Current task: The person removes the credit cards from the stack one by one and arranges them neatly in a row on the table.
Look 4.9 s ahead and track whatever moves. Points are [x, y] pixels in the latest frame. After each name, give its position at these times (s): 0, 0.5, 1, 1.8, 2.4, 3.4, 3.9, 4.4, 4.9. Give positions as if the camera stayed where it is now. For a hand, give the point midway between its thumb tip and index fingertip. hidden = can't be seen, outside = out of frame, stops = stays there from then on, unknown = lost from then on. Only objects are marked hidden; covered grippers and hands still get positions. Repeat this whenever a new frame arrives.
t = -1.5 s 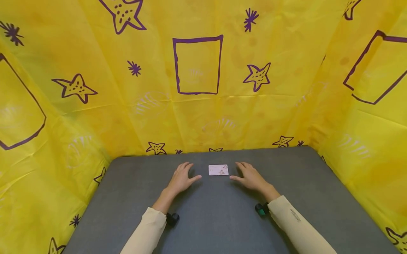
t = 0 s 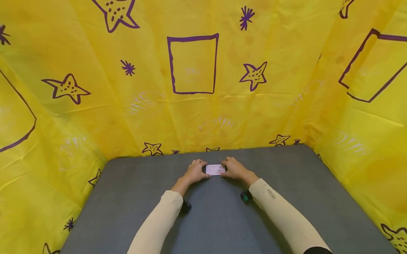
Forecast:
pale pink patterned card: [216, 169] [215, 170] [215, 169] [213, 173] [207, 184] [177, 200] [158, 205] [151, 206] [151, 206]
left hand: [207, 171] [208, 172] [208, 172] [204, 176] [197, 186] [165, 203] [145, 211] [137, 212] [137, 213]
right hand: [219, 171] [219, 172] [218, 172] [215, 176] [210, 186] [180, 203] [159, 210] [151, 211] [150, 212]

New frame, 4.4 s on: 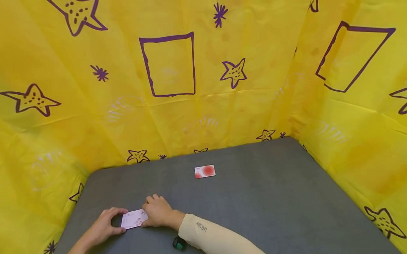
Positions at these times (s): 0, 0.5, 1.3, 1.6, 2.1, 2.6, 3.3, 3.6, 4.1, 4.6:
pale pink patterned card: [134, 219] [134, 219] [134, 220] [121, 225] stops
left hand: [123, 225] [123, 225] [124, 222] [126, 210] [141, 198] [161, 186] [182, 172] [188, 171] [196, 174] [196, 174]
right hand: [138, 222] [138, 222] [138, 221] [141, 214] [156, 201] [181, 184] [203, 171] [206, 172] stops

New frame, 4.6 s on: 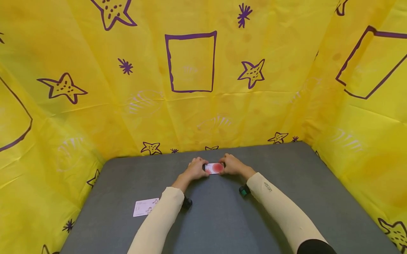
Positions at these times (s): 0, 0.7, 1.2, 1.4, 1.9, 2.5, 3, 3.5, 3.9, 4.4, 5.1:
red and white card: [214, 168] [214, 168] [213, 168] [212, 168] [210, 169] [206, 171] [202, 174] [198, 177] [195, 180] [191, 183] [183, 189]
left hand: [207, 170] [206, 170] [205, 170] [205, 170] [202, 172] [197, 174] [193, 178] [189, 181] [186, 183] [181, 187] [173, 192]
right hand: [217, 170] [217, 169] [216, 170] [215, 170] [214, 171] [209, 173] [205, 176] [202, 179] [199, 182] [194, 186] [187, 191]

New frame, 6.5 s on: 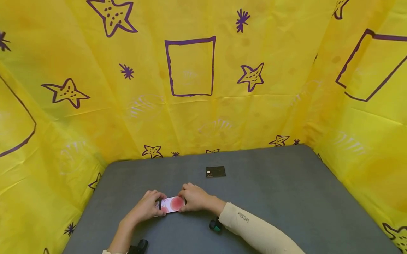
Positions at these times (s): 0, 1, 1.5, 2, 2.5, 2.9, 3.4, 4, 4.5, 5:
left hand: [162, 209] [160, 211] [160, 212] [163, 209] [168, 191] [176, 182] [183, 173] [197, 171] [203, 173] [207, 173]
right hand: [176, 207] [174, 210] [174, 210] [174, 207] [178, 199] [186, 191] [198, 173] [212, 168] [217, 171] [217, 173]

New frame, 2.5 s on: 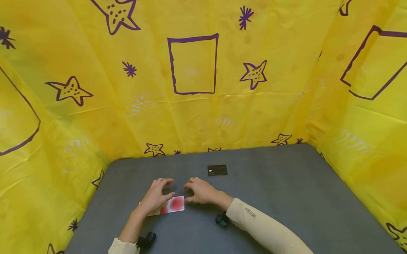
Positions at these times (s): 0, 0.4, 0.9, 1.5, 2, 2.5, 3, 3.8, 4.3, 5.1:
left hand: [171, 189] [178, 180] [185, 171] [199, 170] [205, 171] [210, 172] [210, 172] [209, 171] stops
right hand: [181, 197] [188, 189] [201, 171] [214, 167] [219, 170] [219, 171] [220, 172] [220, 171] [219, 170] [217, 168]

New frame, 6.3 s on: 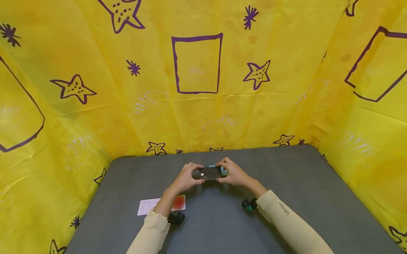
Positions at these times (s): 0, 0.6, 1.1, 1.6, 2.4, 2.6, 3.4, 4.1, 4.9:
black chip card: [211, 174] [207, 177] [205, 179] [204, 183] [202, 188] [201, 190] [199, 197] [196, 199] [196, 200]
left hand: [202, 176] [198, 180] [196, 183] [195, 186] [192, 191] [192, 194] [189, 201] [188, 203] [186, 204]
right hand: [214, 175] [210, 178] [208, 180] [207, 184] [204, 190] [204, 193] [202, 198] [200, 201] [200, 203]

